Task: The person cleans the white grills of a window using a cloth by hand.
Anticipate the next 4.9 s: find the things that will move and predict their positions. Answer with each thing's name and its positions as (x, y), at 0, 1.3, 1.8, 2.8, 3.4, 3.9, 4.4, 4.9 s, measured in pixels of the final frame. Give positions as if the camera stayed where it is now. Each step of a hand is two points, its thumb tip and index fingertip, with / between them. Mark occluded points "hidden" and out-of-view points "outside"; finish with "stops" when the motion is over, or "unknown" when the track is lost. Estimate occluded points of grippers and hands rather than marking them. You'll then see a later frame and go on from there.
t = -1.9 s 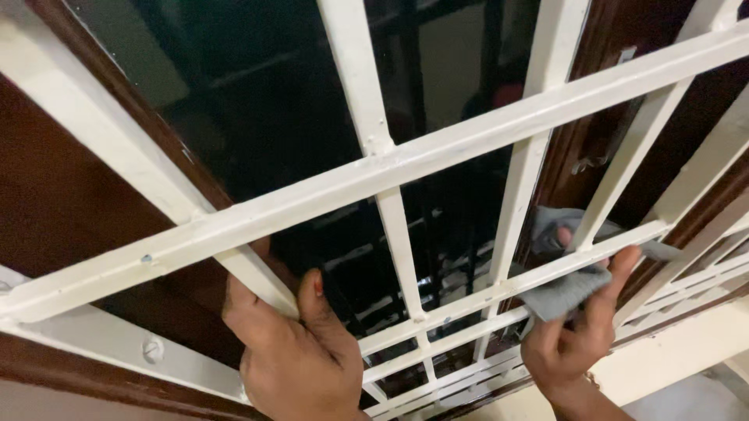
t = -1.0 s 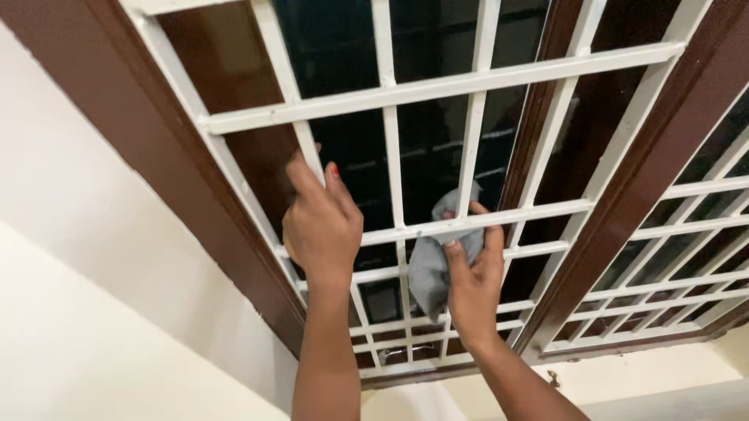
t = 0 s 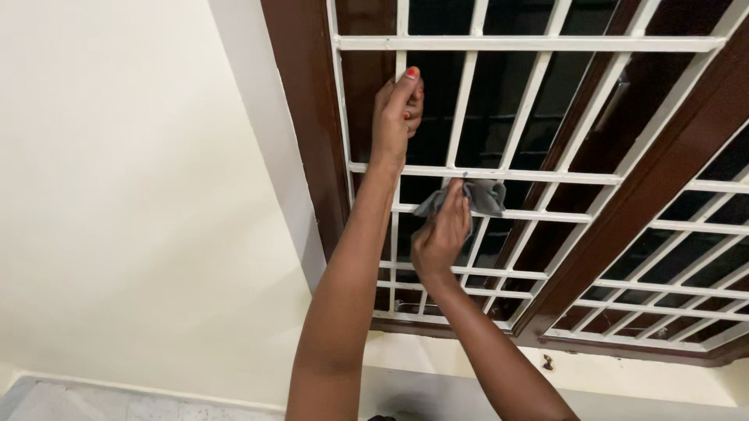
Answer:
gray cleaning cloth: (470, 199) (441, 209) (418, 202) (425, 199) (586, 220) (546, 216) (510, 241) (494, 225)
right hand: (442, 214)/(456, 181) (437, 222)/(435, 222) (386, 227)/(380, 218) (385, 229)/(386, 224) (561, 229)/(565, 227) (561, 187)/(558, 178) (523, 234)/(522, 212) (504, 238)/(512, 210)

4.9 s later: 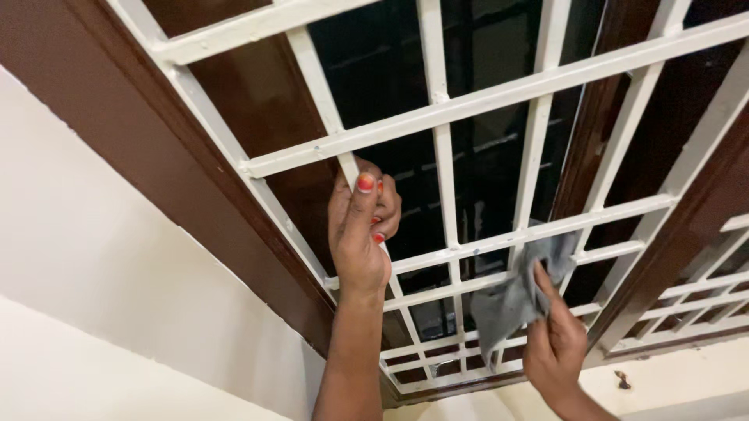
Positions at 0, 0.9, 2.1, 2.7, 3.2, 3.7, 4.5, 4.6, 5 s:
gray cleaning cloth: (521, 287) (472, 303) (418, 299) (558, 264) (567, 285) (569, 320) (527, 337) (509, 334) (479, 316)
right hand: (539, 301)/(539, 263) (481, 307)/(471, 271) (392, 337)/(389, 335) (534, 270)/(538, 270) (578, 280)/(584, 256) (570, 323)/(568, 315) (520, 332)/(514, 318) (495, 334)/(493, 311) (464, 318)/(459, 324)

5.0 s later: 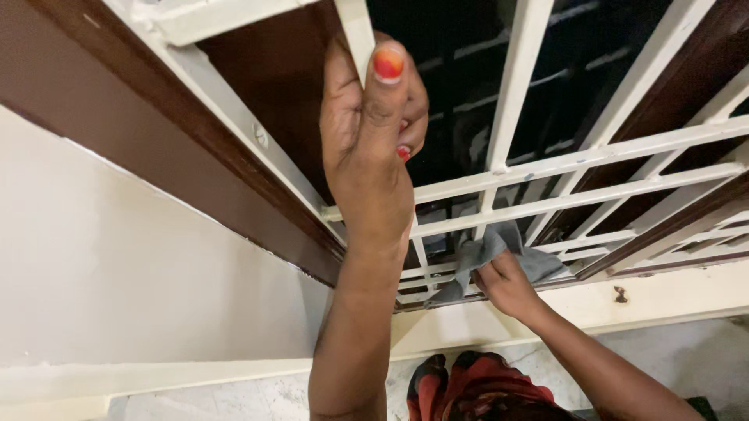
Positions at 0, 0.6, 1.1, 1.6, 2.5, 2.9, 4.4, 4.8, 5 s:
gray cleaning cloth: (494, 251) (444, 248) (479, 277) (473, 281) (596, 265) (478, 286) (532, 271) (558, 277) (571, 274)
left hand: (386, 61)/(401, 66) (382, 78)/(397, 54) (414, 89)/(438, 105) (447, 63)/(460, 114) (421, 85)/(446, 99) (448, 91)/(472, 72) (433, 86)/(445, 41) (440, 88)/(454, 60) (436, 78)/(454, 64)
right hand: (476, 253)/(470, 260) (424, 251)/(415, 254) (452, 284)/(437, 267) (437, 279)/(438, 268) (550, 244)/(549, 240) (433, 281)/(430, 268) (551, 235)/(545, 226) (547, 288)/(586, 256) (591, 257)/(622, 227)

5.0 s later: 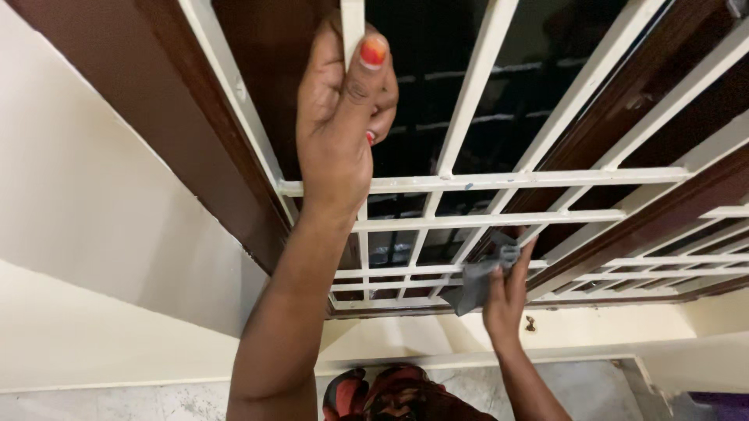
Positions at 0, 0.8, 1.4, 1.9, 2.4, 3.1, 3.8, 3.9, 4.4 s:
gray cleaning cloth: (480, 278) (500, 255) (528, 234) (508, 255) (454, 261) (425, 261) (613, 215) (608, 223) (538, 266)
left hand: (365, 56)/(385, 55) (366, 51)/(387, 45) (373, 54)/(388, 43) (378, 41)/(390, 58) (378, 29)/(388, 61) (362, 18)/(369, 57) (362, 13)/(360, 57) (364, 12)/(360, 59) (341, 33)/(338, 78)
right hand: (497, 264)/(522, 241) (532, 243)/(549, 240) (549, 226)/(567, 226) (514, 258)/(523, 247) (434, 286)/(433, 280) (420, 285)/(421, 280) (597, 203)/(669, 213) (589, 200)/(691, 207) (527, 251)/(553, 260)

